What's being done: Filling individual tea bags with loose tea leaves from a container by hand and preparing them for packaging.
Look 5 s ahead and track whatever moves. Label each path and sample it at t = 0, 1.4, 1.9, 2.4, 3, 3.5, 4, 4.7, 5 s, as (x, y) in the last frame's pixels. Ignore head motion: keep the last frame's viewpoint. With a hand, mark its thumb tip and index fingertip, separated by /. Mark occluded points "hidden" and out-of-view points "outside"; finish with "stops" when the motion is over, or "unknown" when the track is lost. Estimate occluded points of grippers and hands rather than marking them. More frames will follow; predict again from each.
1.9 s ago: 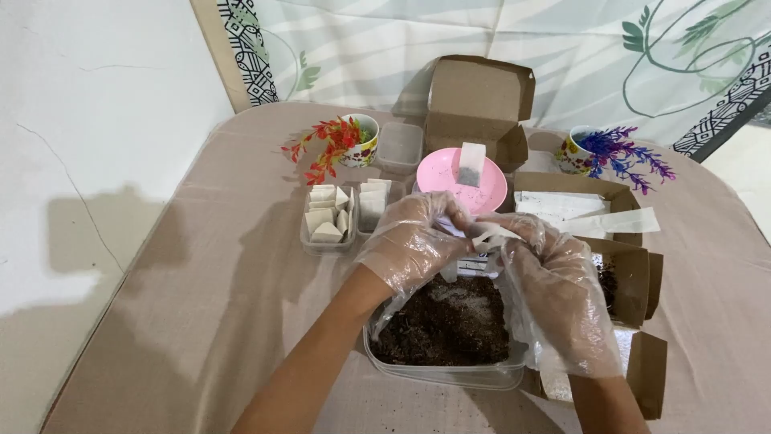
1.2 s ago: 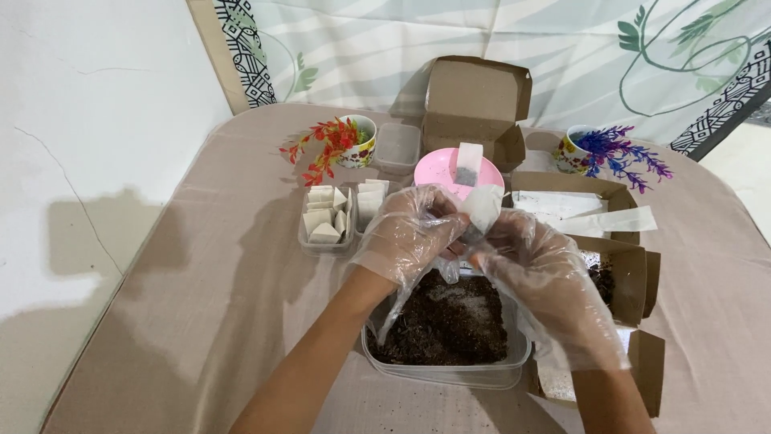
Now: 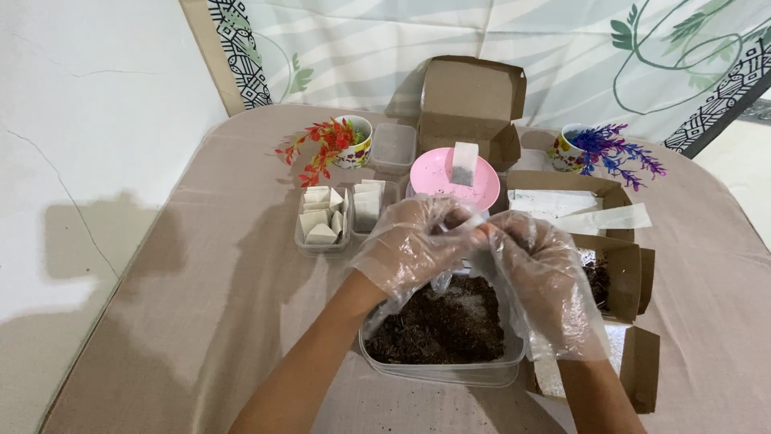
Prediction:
filled white tea bag: (475, 227) (473, 291) (484, 279) (486, 275) (483, 276) (474, 271) (473, 251) (479, 242) (485, 259)
left hand: (450, 211)/(471, 224) (463, 273)/(453, 266) (458, 295)/(452, 278) (471, 300)/(457, 284) (460, 288)/(456, 277) (462, 272)/(452, 281) (485, 214)/(479, 224) (467, 254)/(454, 237) (448, 281)/(453, 260)
right hand: (491, 232)/(494, 237) (494, 276)/(477, 273) (483, 278)/(468, 285) (488, 280)/(463, 273) (478, 276)/(475, 274) (483, 287)/(478, 275) (484, 270)/(471, 253) (480, 257)/(468, 235) (492, 256)/(486, 247)

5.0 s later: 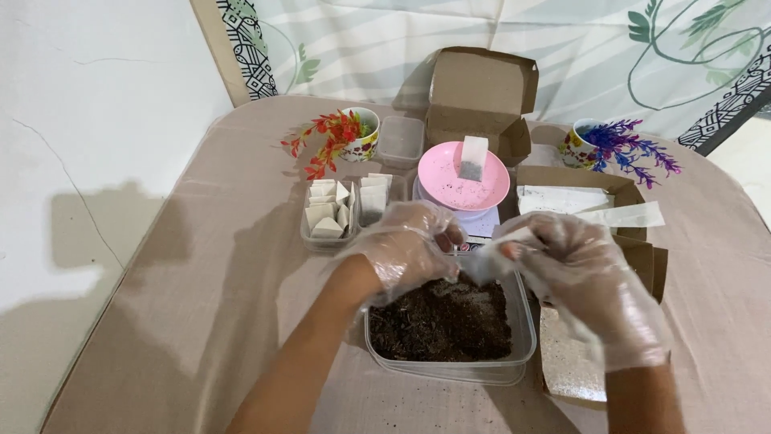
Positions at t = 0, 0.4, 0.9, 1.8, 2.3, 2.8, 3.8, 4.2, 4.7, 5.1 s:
filled white tea bag: (494, 256) (489, 274) (488, 279) (495, 256) (501, 223) (505, 216) (520, 229) (519, 226) (511, 207) (508, 203)
left hand: (455, 277)/(461, 256) (459, 268)/(453, 241) (458, 275)/(453, 245) (472, 270)/(484, 265) (479, 225)/(474, 220) (500, 225)/(477, 207) (493, 240)/(497, 220) (492, 235)/(490, 219) (485, 233)/(475, 220) (489, 227)/(480, 207)
right hand: (502, 252)/(495, 243) (500, 258)/(489, 259) (496, 260)/(487, 262) (502, 252)/(493, 240) (501, 252)/(494, 228) (510, 259)/(509, 230) (502, 238)/(515, 219) (485, 232)/(506, 209) (525, 230)/(512, 236) (532, 238)/(499, 221)

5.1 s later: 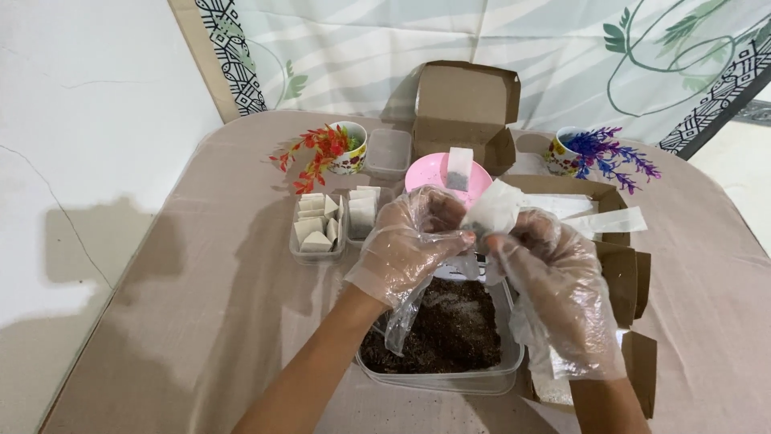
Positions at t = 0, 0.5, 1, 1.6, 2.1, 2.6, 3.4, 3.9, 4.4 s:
filled white tea bag: (493, 211) (504, 219) (493, 243) (485, 183) (442, 170) (439, 163) stops
left hand: (474, 235)/(465, 217) (491, 246)/(478, 244) (490, 271)/(478, 257) (439, 249)/(441, 255) (417, 237)/(411, 209) (427, 250)/(427, 254) (448, 253)/(443, 264) (462, 249)/(431, 268) (459, 247)/(433, 268)
right hand: (518, 245)/(485, 229) (504, 232)/(513, 238) (501, 242)/(497, 237) (495, 165)/(493, 168) (442, 148)/(440, 146) (469, 167)/(465, 166) (558, 209)/(542, 202) (551, 228)/(543, 223) (573, 198)/(569, 200)

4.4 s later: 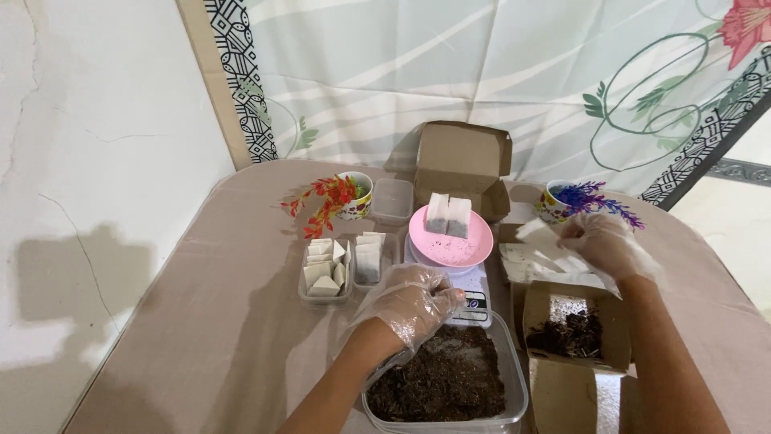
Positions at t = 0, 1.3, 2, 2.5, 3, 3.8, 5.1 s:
empty white tea bag strip: (548, 245) (475, 279) (480, 292) (470, 277) (462, 270) (442, 252) (479, 265)
empty white tea bag strip: hidden (484, 285) (501, 295) (535, 255) (568, 257) (557, 263) (557, 263)
left hand: (459, 293)/(435, 312) (423, 259)/(459, 255) (475, 275)/(469, 272) (465, 258)/(457, 256) (446, 252)/(437, 254) (430, 240)/(423, 244) (453, 265)/(445, 247)
right hand: (562, 245)/(558, 248) (494, 283)/(491, 285) (517, 275)/(518, 268) (557, 242)/(549, 247) (597, 253)/(602, 243) (480, 298)/(466, 287) (490, 285)/(493, 285)

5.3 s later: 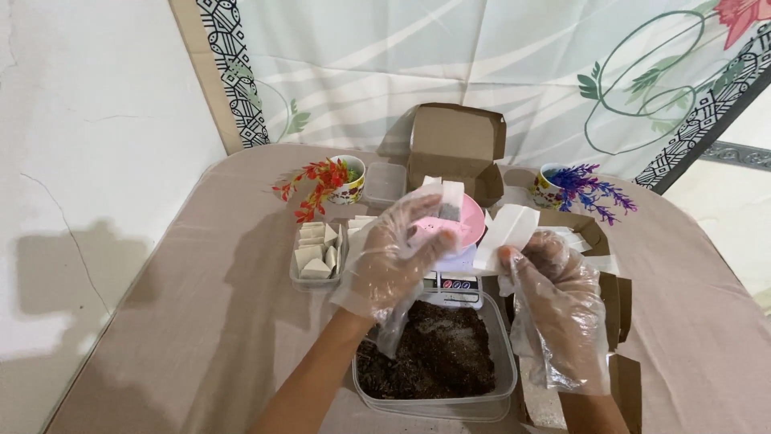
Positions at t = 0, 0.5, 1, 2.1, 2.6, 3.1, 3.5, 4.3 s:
empty white tea bag strip: (505, 237) (464, 267) (469, 240) (479, 251) (472, 255) (472, 258) (475, 261) (464, 262)
left hand: (456, 238)/(444, 200) (450, 247)/(447, 242) (445, 250)/(445, 244) (442, 244)/(463, 244) (450, 257)/(451, 249) (456, 269)/(457, 253) (452, 271)/(454, 262) (453, 252)/(452, 249)
right hand: (507, 255)/(517, 244) (506, 246)/(498, 220) (481, 279)/(469, 274) (483, 263)/(488, 261) (476, 267)/(485, 280) (483, 268)/(479, 265) (462, 286)/(461, 271) (463, 289)/(456, 280)

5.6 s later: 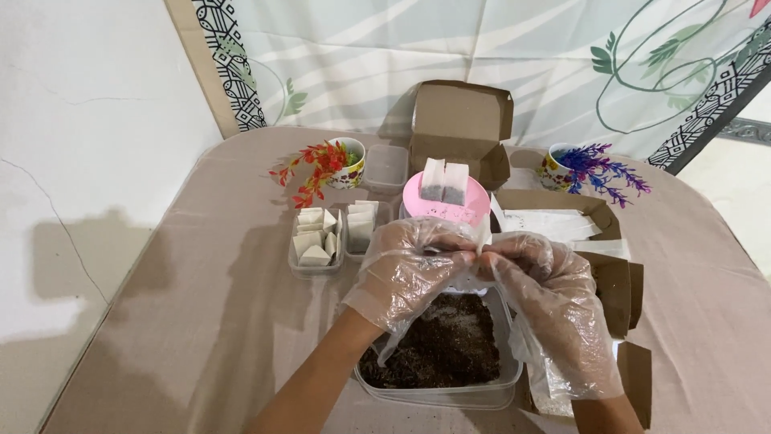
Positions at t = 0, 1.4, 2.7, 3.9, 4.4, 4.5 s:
empty white tea bag strip: (482, 239) (488, 244) (488, 243) (478, 273) (476, 265) (475, 263)
left hand: (473, 256)/(473, 245) (479, 266)/(483, 254) (479, 265)/(480, 253) (474, 272)/(475, 264) (476, 257)/(470, 256) (476, 259)/(471, 253)
right hand: (488, 255)/(479, 255) (487, 259)/(483, 256) (488, 259)/(482, 258) (518, 270)/(503, 262) (514, 258)/(501, 252) (513, 261)/(501, 251)

